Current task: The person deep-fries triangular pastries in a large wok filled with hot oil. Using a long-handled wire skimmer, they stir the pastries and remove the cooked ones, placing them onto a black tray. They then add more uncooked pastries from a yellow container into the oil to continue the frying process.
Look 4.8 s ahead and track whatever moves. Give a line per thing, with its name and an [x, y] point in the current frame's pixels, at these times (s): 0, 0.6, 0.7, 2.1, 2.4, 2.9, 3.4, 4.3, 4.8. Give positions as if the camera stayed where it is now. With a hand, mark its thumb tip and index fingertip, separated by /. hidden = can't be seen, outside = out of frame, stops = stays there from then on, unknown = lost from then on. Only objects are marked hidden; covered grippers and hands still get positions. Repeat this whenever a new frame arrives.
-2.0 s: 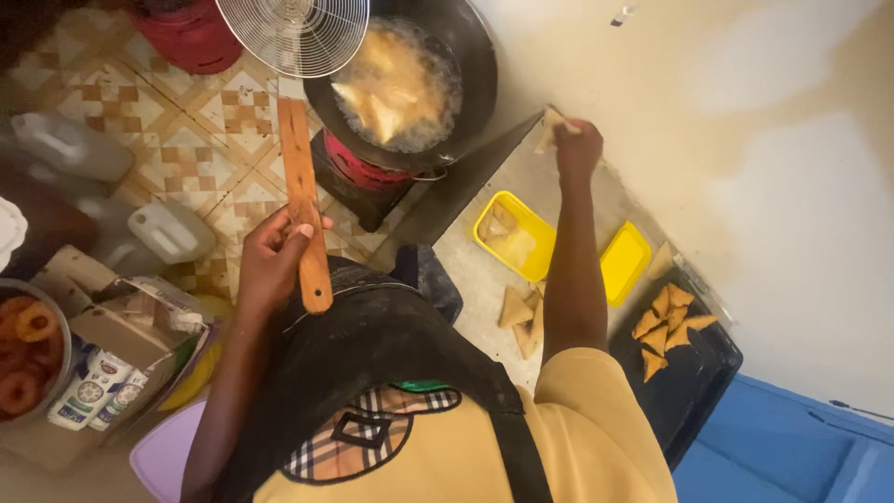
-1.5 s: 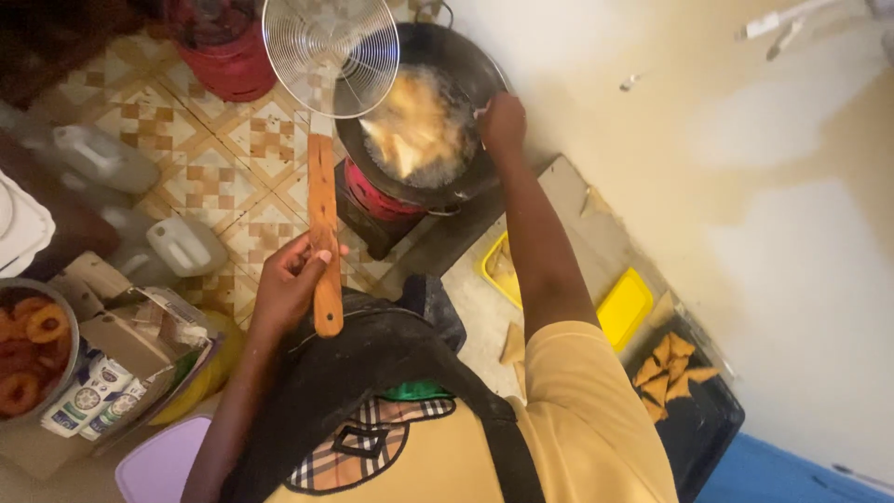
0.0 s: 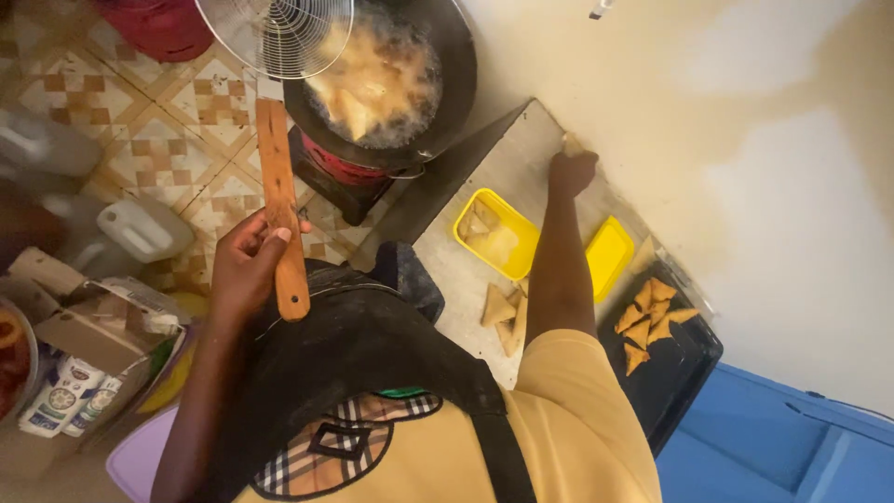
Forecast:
wire skimmer with wooden handle: [271, 109] [268, 109] [270, 108] [350, 105] [422, 133] [405, 148] [411, 158] [392, 149] [399, 153]
left hand: [284, 235]/[289, 208] [280, 236]/[285, 211] [279, 239]/[285, 216] [378, 243]/[387, 210] [383, 256]/[394, 232] [329, 257]/[336, 243] [317, 259]/[322, 246] [306, 267]/[310, 255] [303, 268]/[308, 255]
right hand: [563, 154]/[582, 158] [588, 155]/[590, 154] [591, 156]/[586, 160] [380, 268]/[370, 252] [431, 274]/[431, 251] [435, 271]/[452, 243] [432, 279]/[451, 253] [392, 258]/[417, 232] [397, 268]/[428, 242]

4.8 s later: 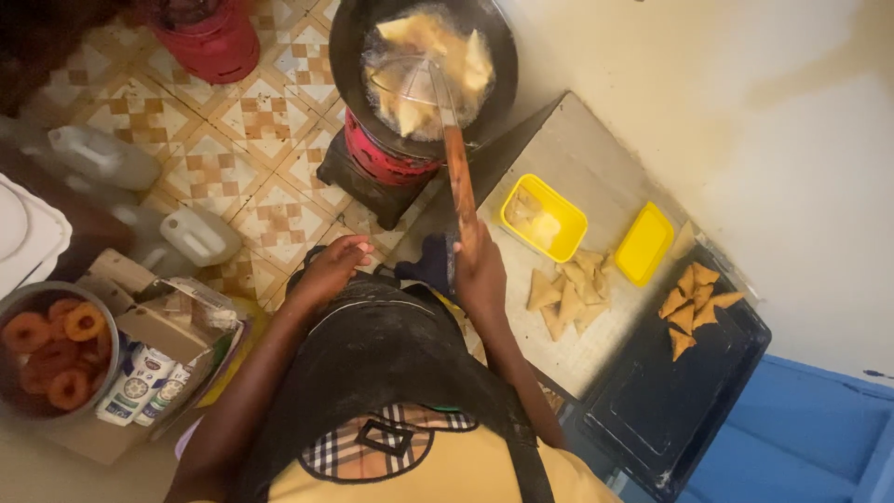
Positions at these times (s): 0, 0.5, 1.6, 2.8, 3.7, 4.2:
wire skimmer with wooden handle: [453, 134] [447, 119] [448, 131] [446, 135] [467, 119] [460, 120]
right hand: [454, 240]/[479, 218] [451, 230]/[478, 207] [462, 241]/[475, 220] [467, 229]/[442, 218] [437, 246]/[441, 240] [439, 247]/[449, 252]

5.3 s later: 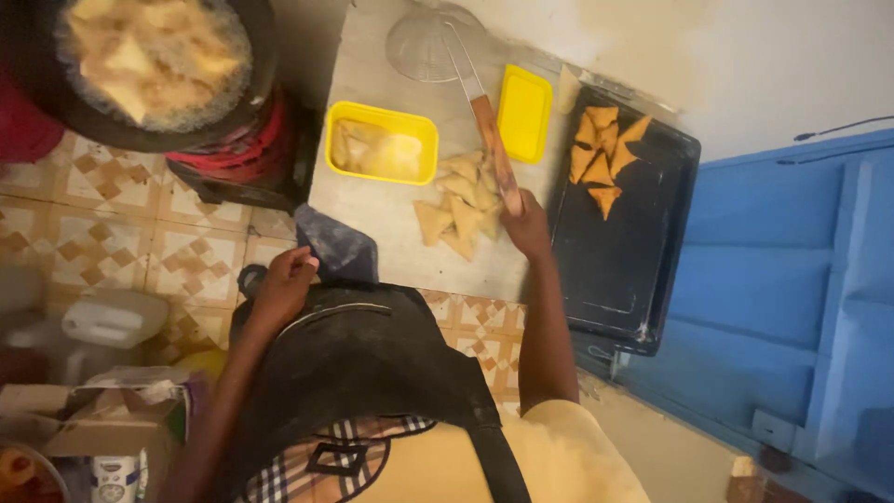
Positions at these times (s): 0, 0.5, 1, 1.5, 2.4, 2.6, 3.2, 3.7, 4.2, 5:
wire skimmer with wooden handle: [481, 105] [491, 99] [493, 109] [505, 104] stops
left hand: [314, 262]/[308, 250] [320, 270]/[311, 255] [295, 318]/[286, 307] [325, 416]/[327, 420] [407, 391]/[404, 391] [400, 407]/[398, 400] [410, 416]/[408, 413] [339, 422]/[346, 422] [358, 431]/[357, 438] [347, 402]/[342, 408]
right hand: [505, 212]/[511, 193] [519, 195]/[530, 172] [529, 237]/[544, 216] [493, 322]/[491, 308] [509, 326]/[502, 298] [521, 325]/[514, 314] [482, 304]/[479, 286] [432, 296]/[429, 278] [432, 290]/[430, 286] [431, 298]/[430, 292]

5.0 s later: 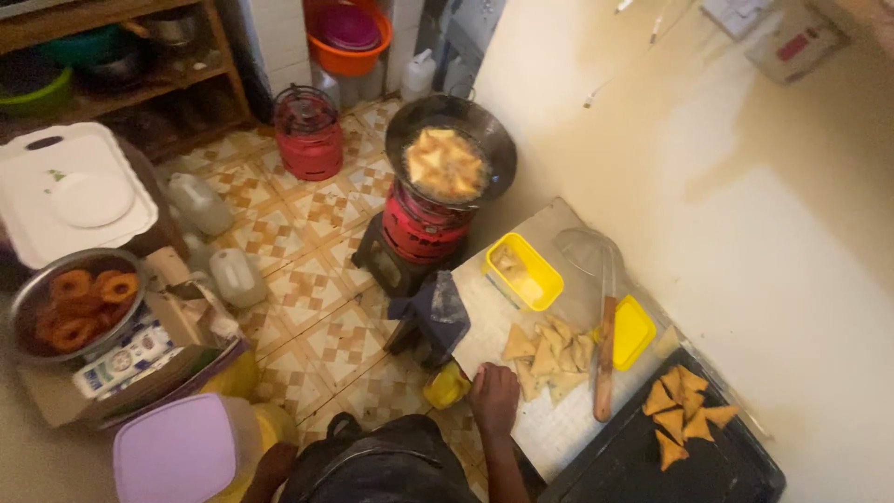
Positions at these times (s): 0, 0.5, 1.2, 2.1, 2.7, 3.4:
left hand: [310, 454]/[299, 459] [284, 472]/[286, 474] [290, 481]/[281, 481] [287, 487]/[282, 488] [290, 479]/[283, 487] [290, 487]/[284, 488]

